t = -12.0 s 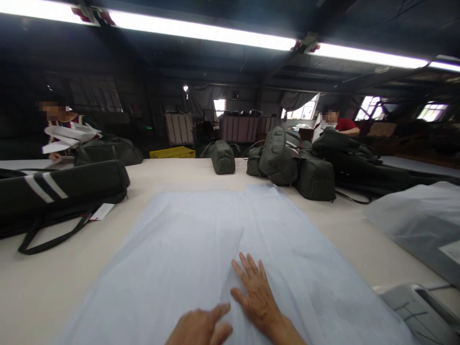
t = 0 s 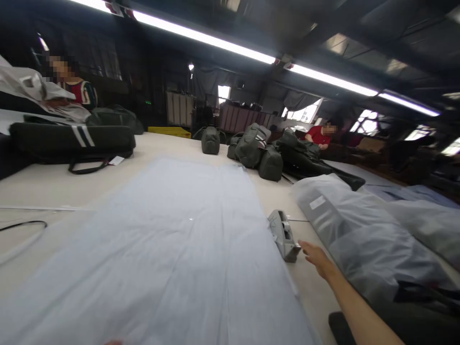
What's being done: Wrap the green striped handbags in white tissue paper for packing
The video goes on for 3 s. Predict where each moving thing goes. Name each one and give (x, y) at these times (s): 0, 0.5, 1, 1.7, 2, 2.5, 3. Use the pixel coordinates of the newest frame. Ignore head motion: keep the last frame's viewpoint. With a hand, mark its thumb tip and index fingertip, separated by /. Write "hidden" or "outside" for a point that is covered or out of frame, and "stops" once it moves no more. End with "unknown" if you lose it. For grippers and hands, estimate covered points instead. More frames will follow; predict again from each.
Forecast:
large translucent white wrapping sheet: (180, 235) (180, 235) (180, 235) (180, 235) (180, 235) (189, 233) (192, 230)

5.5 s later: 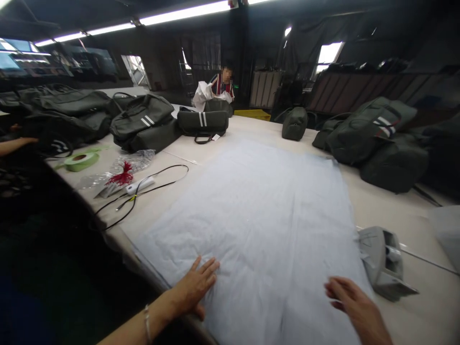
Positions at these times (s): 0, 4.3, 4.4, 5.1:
green striped handbag: hidden (286, 194) (244, 180) (218, 160)
left hand: (202, 327)/(216, 283) (231, 208)/(246, 200) (221, 193)/(228, 186) (217, 188)/(215, 179)

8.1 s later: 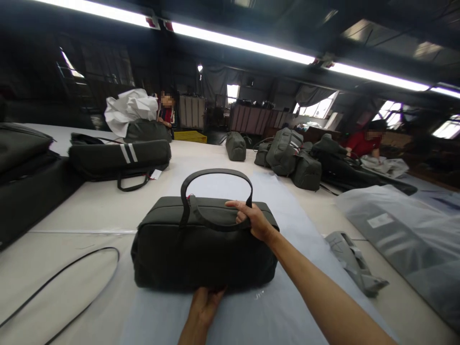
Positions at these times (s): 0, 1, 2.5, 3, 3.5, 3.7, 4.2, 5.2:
green striped handbag: (205, 244) (202, 318) (333, 326) outside (159, 313) (201, 268) (220, 274) (213, 255)
left hand: (214, 275)/(209, 268) outside/(224, 342) (246, 333)/(250, 284) unknown
right hand: (234, 202)/(229, 208) (228, 257)/(229, 256) (341, 65)/(358, 54) (303, 93)/(288, 82) (218, 154)/(217, 150) (210, 154)/(214, 151) (212, 172)/(209, 170) (276, 253)/(267, 229)

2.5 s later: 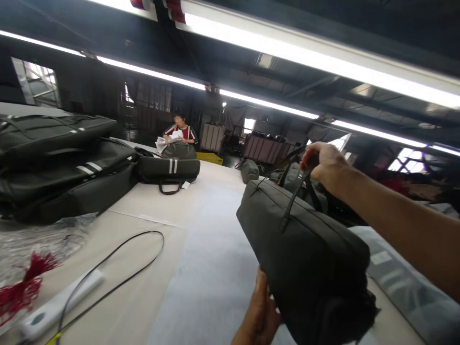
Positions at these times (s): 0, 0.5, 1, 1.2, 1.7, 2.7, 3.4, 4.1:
green striped handbag: (305, 259) (249, 260) (229, 236) (232, 245) (243, 251) (236, 244) (244, 236) (228, 222)
right hand: (309, 148)/(311, 149) (293, 157)/(288, 153) (256, 175)/(256, 173) (252, 175)/(254, 174) (253, 183)/(251, 182) (281, 250)/(276, 234) (272, 237)/(269, 238) (250, 214)/(250, 208)

